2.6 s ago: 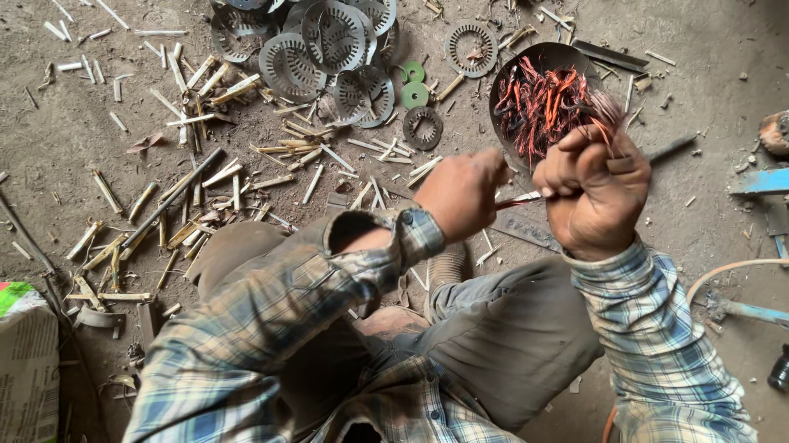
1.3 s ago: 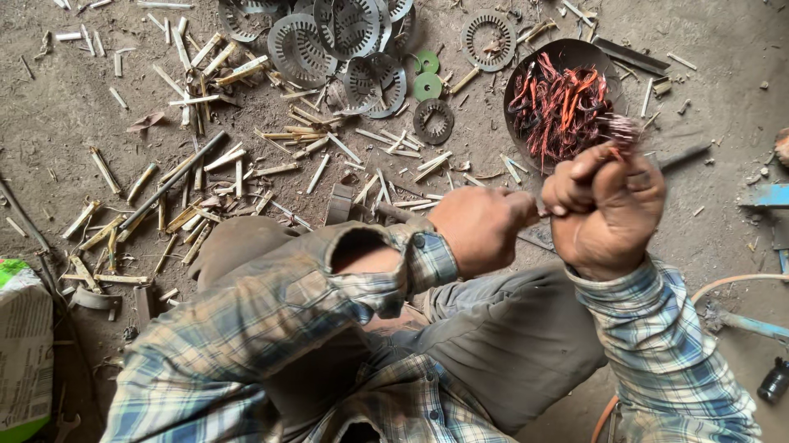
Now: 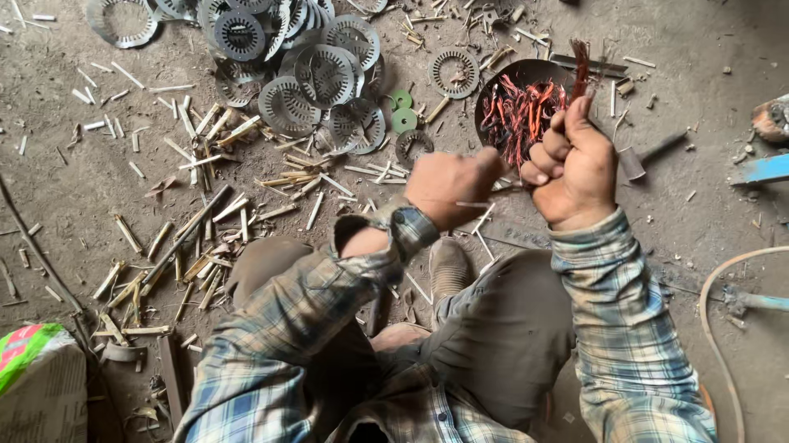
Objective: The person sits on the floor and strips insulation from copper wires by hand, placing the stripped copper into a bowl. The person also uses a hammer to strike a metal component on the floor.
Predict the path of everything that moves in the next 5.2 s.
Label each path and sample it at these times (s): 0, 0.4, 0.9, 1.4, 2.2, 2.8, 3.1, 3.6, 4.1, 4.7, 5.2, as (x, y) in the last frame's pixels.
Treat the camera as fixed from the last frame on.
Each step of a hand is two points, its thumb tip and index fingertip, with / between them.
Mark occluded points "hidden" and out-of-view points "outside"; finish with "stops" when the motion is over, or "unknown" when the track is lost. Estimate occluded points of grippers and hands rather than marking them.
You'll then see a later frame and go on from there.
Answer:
copper wire bundle: (565, 123) (574, 135) (523, 144) (484, 191) (496, 250) (508, 237) (517, 247) (492, 211) (479, 203) (475, 210) (480, 197)
white insulation sleeve: hidden (478, 160) (476, 172) (472, 186) (480, 248) (471, 234) (468, 223) (466, 210) (463, 203) (468, 207) (470, 191)
left hand: (498, 174)/(482, 168) (424, 111)/(443, 64) (470, 191)/(487, 165) (455, 205)/(455, 201) (482, 258)/(458, 268) (452, 240)/(449, 239) (435, 216)/(442, 205) (444, 220)/(448, 198) (452, 212)/(458, 195) (463, 222)/(464, 206) (456, 195)/(461, 185)
right hand: (591, 98)/(564, 124) (585, 113)/(568, 112) (544, 123)/(511, 130) (485, 198)/(492, 173) (496, 255)/(495, 242) (494, 240)/(501, 229) (497, 211)/(497, 238) (492, 209)/(490, 225) (481, 200)/(479, 210) (473, 216)/(476, 213) (484, 201)/(476, 213)

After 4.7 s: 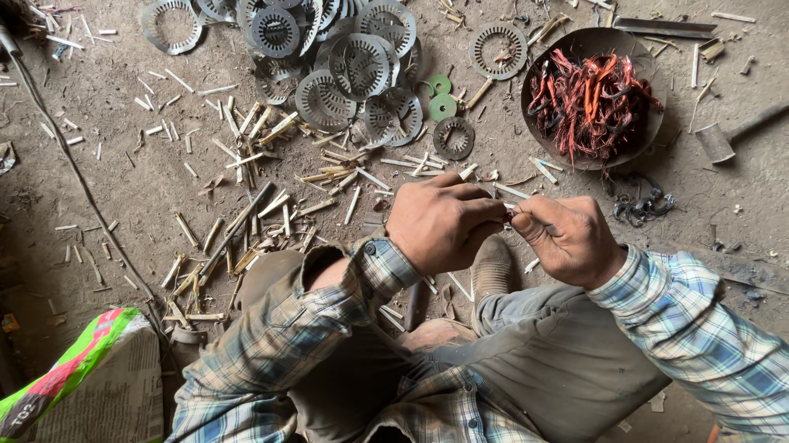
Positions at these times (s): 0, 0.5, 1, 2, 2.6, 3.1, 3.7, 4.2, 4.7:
copper wire bundle: (515, 214) (520, 200) (527, 195) (522, 206) (564, 172) (625, 150) (647, 111) (525, 161) (509, 166)
white insulation sleeve: (507, 210) (509, 193) (316, 92) hidden hidden hidden hidden hidden hidden
left hand: (501, 228)/(503, 210) (492, 199)/(497, 189) (271, 77)/(276, 55) (481, 170)/(484, 145) (499, 206)/(461, 207) (417, 157)/(413, 171) (435, 167)/(435, 173) (478, 183)/(474, 174) (490, 192)/(482, 189)
right hand: (512, 220)/(517, 215) (525, 204)/(517, 215) (542, 190)/(535, 211) (536, 202)/(538, 215) (585, 158)/(574, 185) (646, 138)/(632, 163) (661, 127)/(658, 132) (525, 179)/(530, 176) (513, 182)/(518, 181)

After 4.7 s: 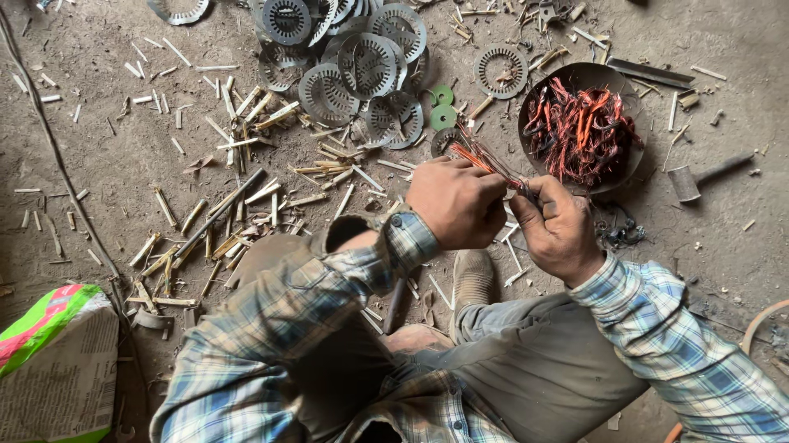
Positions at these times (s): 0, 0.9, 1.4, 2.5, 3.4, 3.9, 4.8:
copper wire bundle: (515, 181) (546, 207) (542, 204) (594, 219) (589, 159) (565, 182) hidden
left hand: (495, 203)/(488, 199) (485, 168)/(514, 134) (396, 85)/(392, 52) (564, 214)/(540, 259) (591, 181)/(584, 169) (565, 178)/(538, 196) (522, 253)/(571, 233)
right hand: (517, 196)/(521, 197) (550, 223)/(554, 218) (550, 221)/(547, 219) (611, 234)/(598, 220) (641, 140)/(605, 162) (586, 156)/(577, 170) (517, 231)/(518, 236)

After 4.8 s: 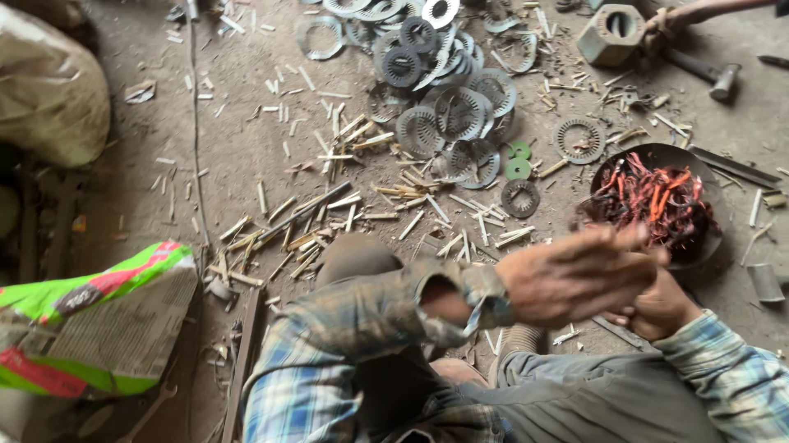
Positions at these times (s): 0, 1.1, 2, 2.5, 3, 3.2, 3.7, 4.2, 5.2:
copper wire bundle: hidden (558, 302) (595, 303) (538, 316) (535, 297) (534, 295) (538, 313) (565, 358) (613, 337)
left hand: (601, 291)/(659, 277) (559, 308)/(542, 311) (594, 349)/(594, 361) (529, 310)/(520, 297) (521, 288)/(522, 268) (503, 297)/(503, 286) (521, 329)/(513, 320) (554, 394)/(568, 399) (479, 332)/(484, 284)
right hand: (592, 276)/(592, 282) (577, 299)/(578, 298) (593, 257)/(607, 239) (548, 335)/(551, 322) (535, 305)/(532, 294) (545, 294)/(533, 275) (556, 299)/(551, 286) (584, 308)/(577, 304) (618, 344)/(609, 330)

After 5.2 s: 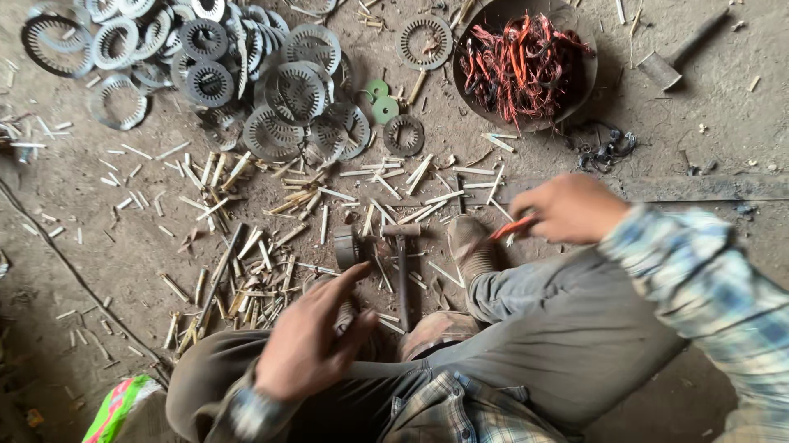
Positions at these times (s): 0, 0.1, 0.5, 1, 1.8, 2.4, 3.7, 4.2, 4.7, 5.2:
copper wire bundle: (518, 225) (544, 186) (558, 150) (475, 158) (456, 291) (458, 262) hidden hidden hidden hidden
left hand: (370, 318)/(358, 267) (343, 321)/(335, 271) (379, 289)/(379, 244) (415, 234)/(421, 217) (428, 258)/(427, 249) (422, 239)/(425, 229) (341, 242)/(323, 205) (331, 231)/(311, 232) (352, 236)/(350, 247) (340, 234)/(335, 239)
right hand: (526, 229)/(512, 221) (549, 204)/(546, 194) (561, 171)/(569, 162) (498, 182)/(488, 189) (497, 277)/(488, 266) (486, 267)/(489, 254) (557, 138)/(562, 108) (427, 219)/(427, 191) (408, 225)/(410, 197) (396, 246)/(386, 207)

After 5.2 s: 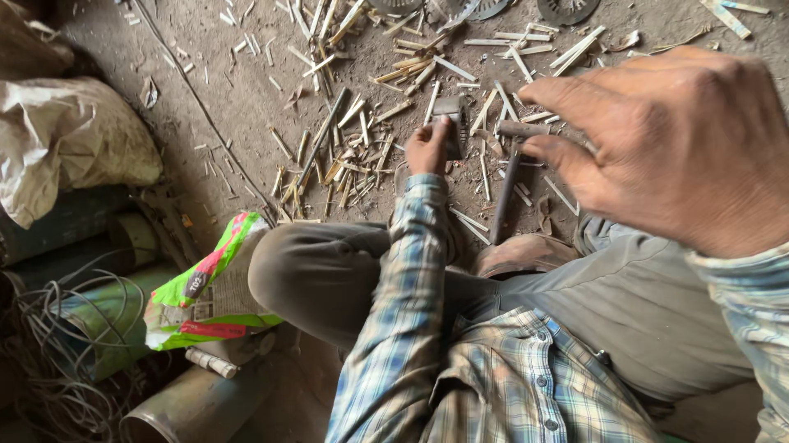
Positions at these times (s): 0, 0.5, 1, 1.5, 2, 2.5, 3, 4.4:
cylindrical metal stator core: (446, 128) (458, 136) (465, 145) (474, 158) (483, 159) (487, 169) (488, 175) (487, 179)
left hand: (448, 119)/(440, 124) (467, 139)/(454, 137) (475, 157)/(466, 143) (467, 158)/(444, 139) (473, 157)/(461, 142) (495, 162)/(468, 145) (482, 142)/(468, 152) (497, 144)/(484, 156)
right hand: (532, 157)/(536, 97) (568, 169)/(570, 118) (583, 184)/(565, 118) (567, 195)/(551, 131) (551, 208)/(525, 144) (552, 233)/(526, 168) (553, 243)/(529, 174) (557, 245)/(531, 177)

